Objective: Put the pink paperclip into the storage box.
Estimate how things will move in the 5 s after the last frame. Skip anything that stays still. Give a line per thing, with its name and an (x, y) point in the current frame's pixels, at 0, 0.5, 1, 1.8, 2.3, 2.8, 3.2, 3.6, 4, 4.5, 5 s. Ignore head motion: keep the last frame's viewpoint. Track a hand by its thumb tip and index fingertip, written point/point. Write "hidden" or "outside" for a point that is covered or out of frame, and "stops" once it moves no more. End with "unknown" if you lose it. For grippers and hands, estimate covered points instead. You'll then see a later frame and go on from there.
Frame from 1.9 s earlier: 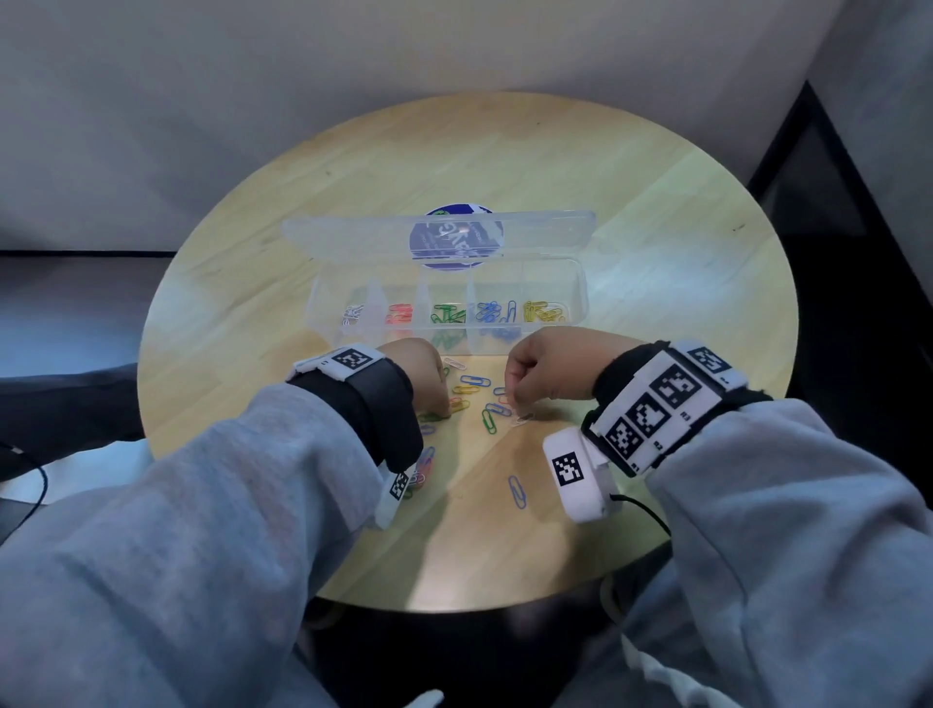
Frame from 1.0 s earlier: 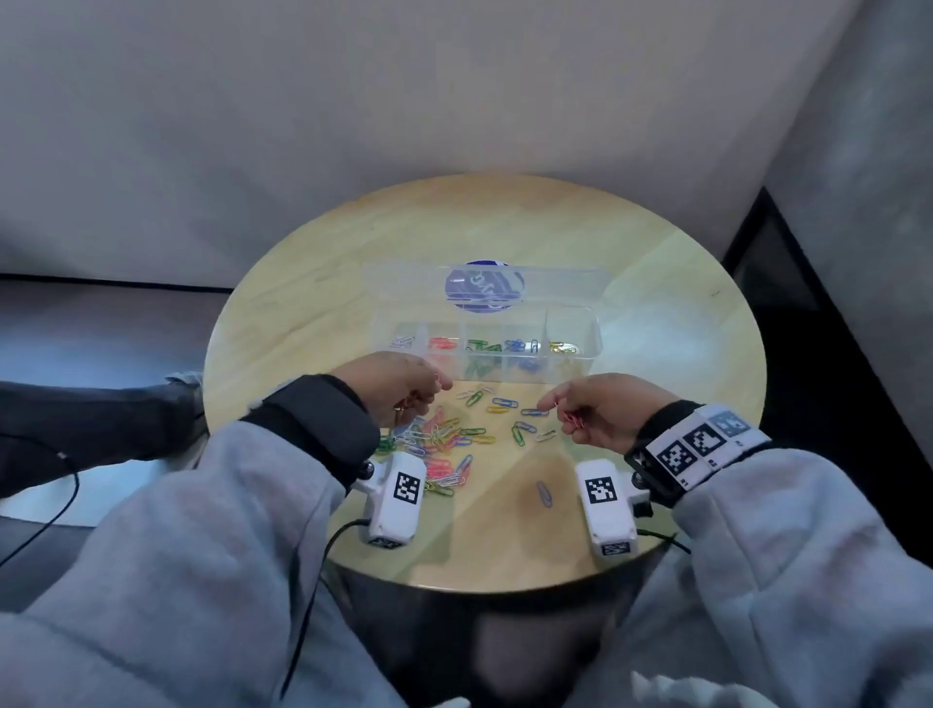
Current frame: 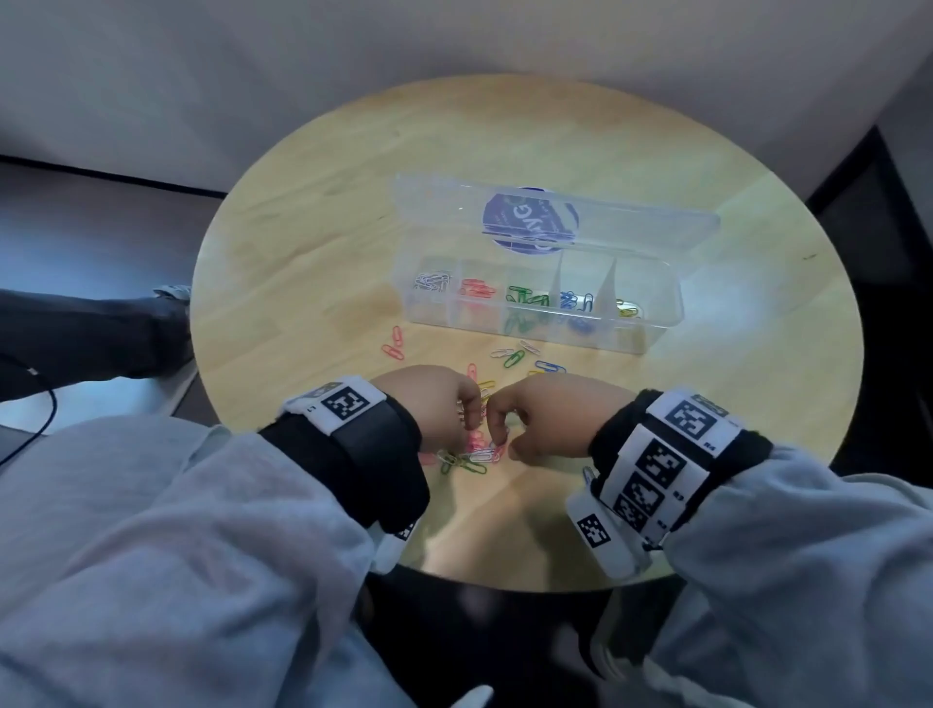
bunch of pink paperclips: hidden hidden hidden (422, 362) hidden hidden hidden (433, 380) (393, 382) hidden hidden
left hand: (468, 439)/(474, 426) (474, 442)/(471, 434) (486, 406)/(478, 406) (461, 319)/(459, 356) (455, 418)/(458, 407) (464, 425)/(454, 411) (468, 395)/(468, 400) (450, 359)/(458, 362) (422, 365)/(418, 375) (399, 440)/(404, 429) (431, 422)/(416, 417)
right hand: (508, 443)/(491, 441) (504, 460)/(495, 457) (531, 440)/(540, 439) (516, 373)/(517, 376) (499, 412)/(481, 406) (511, 413)/(494, 415) (508, 386)/(517, 383) (516, 367)/(513, 354) (473, 429)/(471, 415) (477, 437)/(471, 435) (496, 407)/(509, 403)

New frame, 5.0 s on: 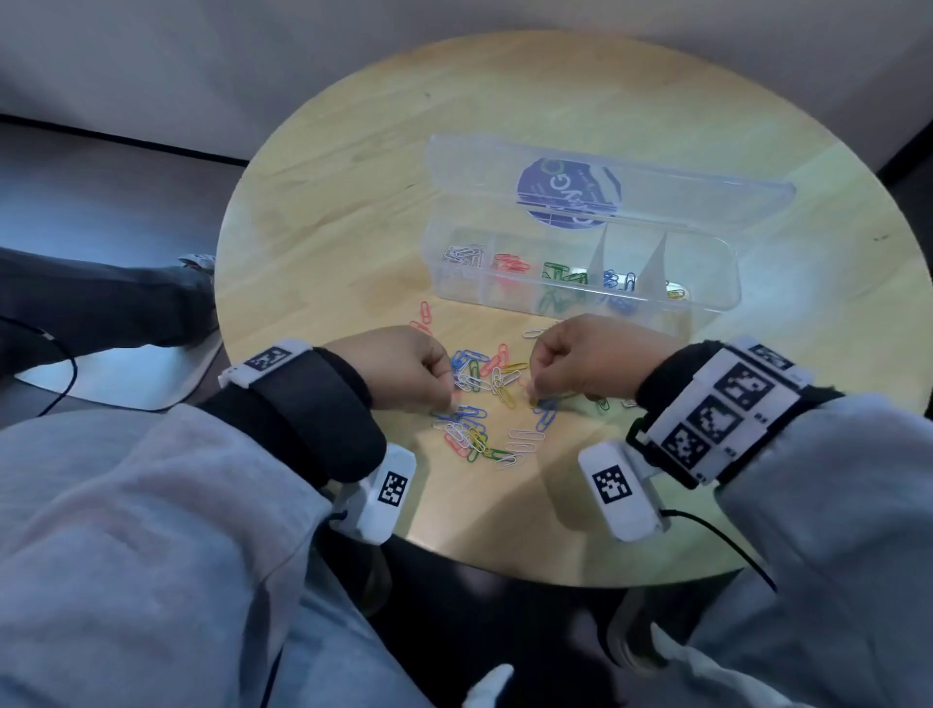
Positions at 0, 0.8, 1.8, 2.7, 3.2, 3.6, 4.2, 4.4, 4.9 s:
bunch of pink paperclips: hidden (388, 297) hidden hidden hidden (392, 338) hidden hidden hidden
bunch of pink paperclips: hidden (566, 363) hidden hidden hidden (536, 336) (556, 360) (560, 368) (569, 375)
left hand: (460, 405)/(445, 399) (426, 277)/(399, 268) (425, 329)/(414, 318) (422, 356)/(413, 354) (442, 350)/(424, 353) (427, 328)/(416, 326) (464, 442)/(444, 432) (458, 439)/(467, 431) (454, 439)/(470, 434)
right hand: (529, 391)/(544, 388) (547, 341)/(541, 341) (479, 362)/(518, 351) (478, 365)/(505, 352) (494, 367)/(515, 359) (508, 320)/(512, 331) (541, 348)/(537, 348) (555, 352)/(550, 349) (518, 350)/(550, 356)

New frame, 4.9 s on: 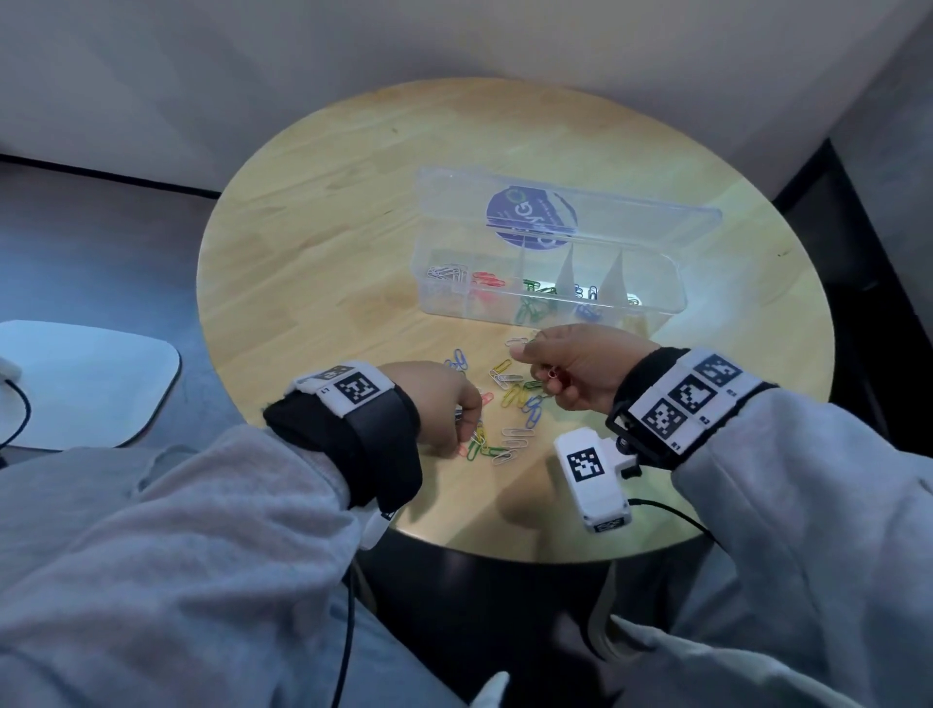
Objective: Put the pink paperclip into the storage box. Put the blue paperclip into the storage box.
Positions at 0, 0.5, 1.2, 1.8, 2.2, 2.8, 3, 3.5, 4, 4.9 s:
bunch of pink paperclips: hidden hidden hidden hidden (480, 253) (505, 273) hidden hidden hidden hidden
bunch of pink paperclips: (555, 374) (551, 368) (545, 360) (562, 253) (523, 251) (509, 273) hidden hidden hidden hidden
left hand: (454, 440)/(469, 435) (454, 436)/(447, 428) (444, 308)/(425, 286) (492, 257)/(495, 244) (492, 223)/(498, 231) (529, 179)/(536, 196) (546, 270)/(547, 263) (539, 395)/(540, 379) (537, 410)/(519, 399) (543, 413)/(536, 414)
right hand: (508, 355)/(538, 358) (483, 405)/(482, 386) (517, 360)/(520, 356) (545, 246)/(538, 232) (531, 232)/(507, 230) (560, 262)/(535, 257) (588, 295)/(568, 292) (620, 436)/(639, 430) (619, 451)/(617, 447) (637, 362)/(640, 350)

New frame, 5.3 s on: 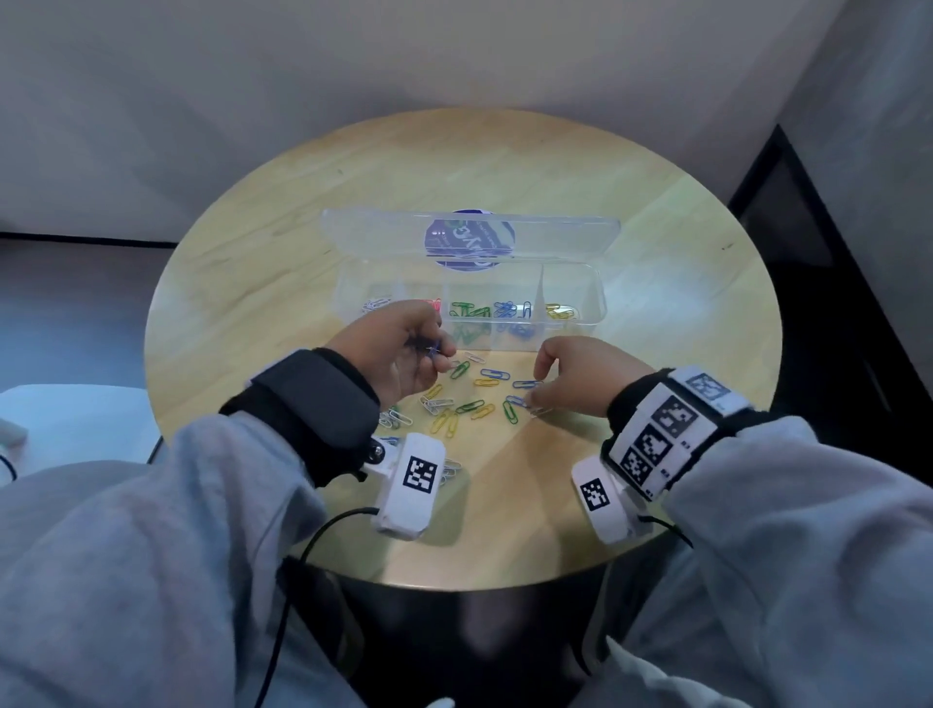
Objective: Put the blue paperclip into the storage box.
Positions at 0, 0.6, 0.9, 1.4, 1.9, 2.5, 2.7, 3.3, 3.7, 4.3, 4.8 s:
bunch of blue paperclips: (430, 349) hidden hidden hidden hidden (382, 345) (348, 357) hidden hidden hidden hidden
bunch of blue paperclips: hidden hidden hidden (529, 379) (561, 378) (541, 384) hidden hidden hidden hidden hidden
left hand: (430, 338)/(429, 330) (497, 369)/(512, 361) (494, 372)/(505, 371) (490, 369)/(499, 364) (502, 373)/(496, 370) (387, 337)/(390, 330) (356, 344)/(364, 336) (363, 403)/(362, 395) (372, 402)/(378, 396) (370, 414)/(372, 413) (371, 424)/(367, 418)
right hand: (527, 393)/(539, 379) (530, 400)/(532, 404) (547, 415)/(548, 419) (531, 392)/(522, 375) (546, 369)/(538, 379) (494, 373)/(513, 373) (476, 398)/(497, 397) (396, 442)/(395, 422) (404, 434)/(392, 432) (420, 440)/(410, 432) (425, 438)/(429, 440)

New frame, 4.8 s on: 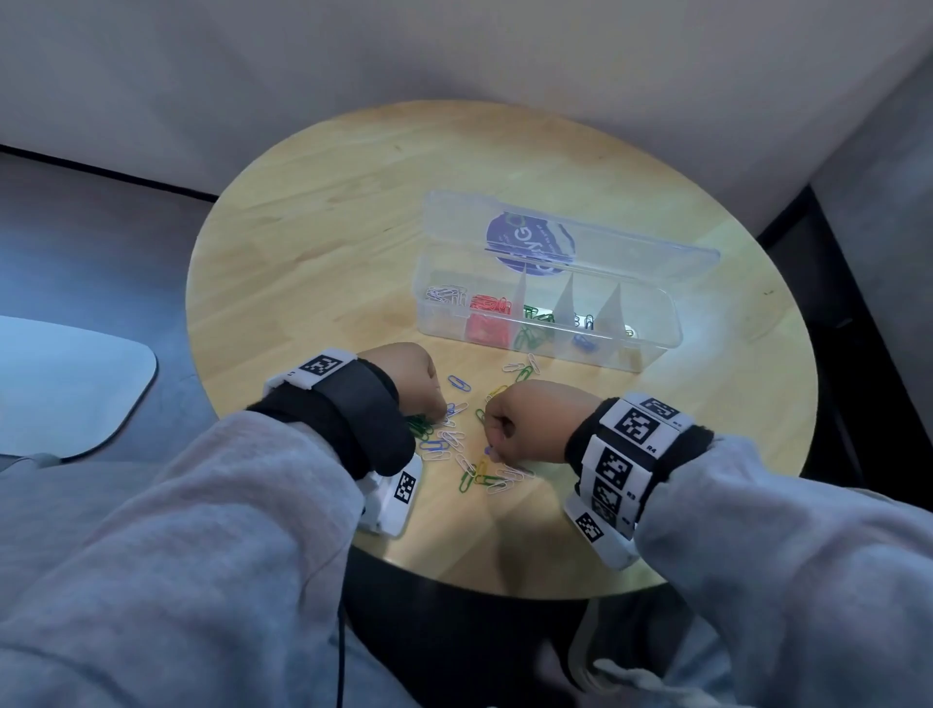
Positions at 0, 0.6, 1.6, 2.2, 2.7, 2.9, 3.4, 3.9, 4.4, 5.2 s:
bunch of blue paperclips: hidden (574, 410) hidden hidden hidden hidden (512, 393) hidden hidden (615, 384)
left hand: (436, 417)/(434, 411) (450, 384)/(446, 374) (400, 401)/(407, 398) (406, 411)/(409, 409) (403, 429)/(399, 423) (408, 428)/(400, 424) (416, 380)/(415, 370) (431, 357)/(427, 376) (435, 442)/(426, 434) (452, 390)/(451, 387)
right hand: (493, 438)/(499, 441) (542, 402)/(534, 397) (493, 450)/(491, 440) (525, 451)/(508, 447) (510, 421)/(520, 418) (511, 406)/(525, 395) (498, 373)/(496, 383) (461, 389)/(460, 375) (492, 404)/(496, 404) (587, 373)/(608, 364)

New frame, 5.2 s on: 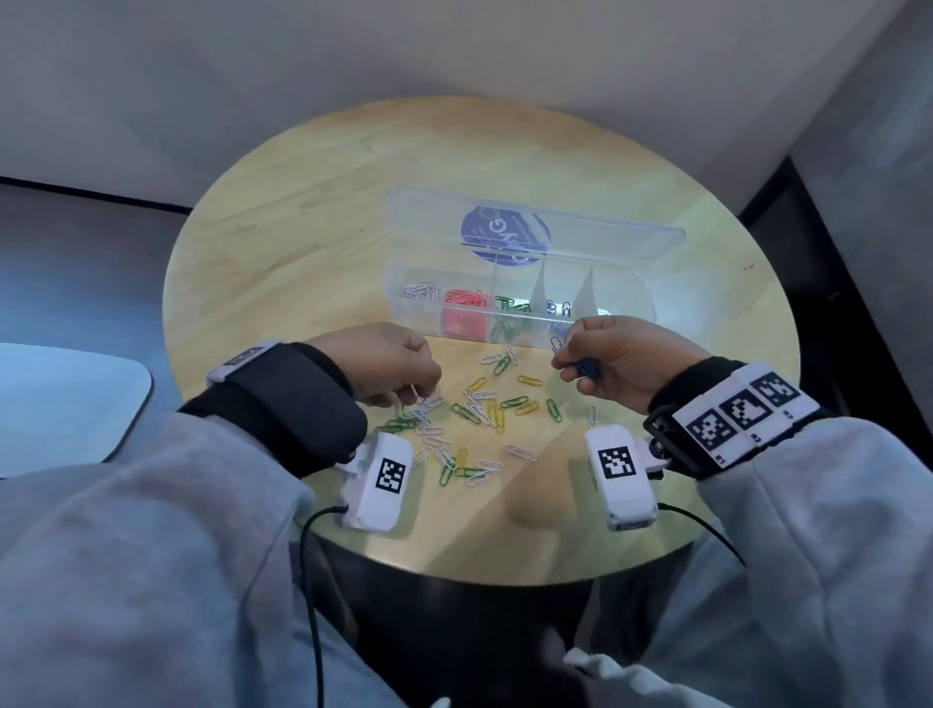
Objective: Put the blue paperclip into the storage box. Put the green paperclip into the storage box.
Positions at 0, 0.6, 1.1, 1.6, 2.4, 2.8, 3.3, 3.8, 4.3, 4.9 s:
bunch of blue paperclips: hidden (517, 290) (559, 283) hidden hidden hidden hidden hidden hidden hidden
bunch of blue paperclips: (586, 368) (614, 300) (574, 299) hidden hidden hidden hidden hidden hidden hidden
green paperclip: (554, 410) (554, 410) (554, 410) (554, 410) (550, 371) (548, 348) hidden hidden hidden hidden
green paperclip: (501, 365) (501, 365) (501, 365) (501, 365) (501, 365) (501, 365) (492, 355) (501, 374) (514, 410) (527, 422)
green paperclip: (515, 401) (515, 401) (515, 401) (515, 401) (483, 361) (464, 338) hidden hidden hidden hidden
green paperclip: (465, 413) (465, 413) (465, 413) (465, 413) (465, 413) (465, 413) (465, 413) (472, 419) (449, 401) (420, 377)
left hand: (426, 384)/(421, 382) (532, 270)/(547, 273) (580, 214)/(590, 250) (529, 359)/(531, 360) (504, 399)/(510, 400) (455, 346)/(482, 334) (453, 393)/(470, 394) (459, 409)/(474, 403) (459, 418)/(467, 416) (402, 388)/(421, 375)
right hand: (558, 359)/(577, 348) (609, 288)/(595, 277) (616, 266)/(589, 262) (581, 369)/(583, 371) (565, 408)/(560, 409) (553, 357)/(541, 357) (534, 383)/(495, 366) (525, 379)/(505, 366) (524, 402)/(526, 403) (516, 403)/(535, 401)

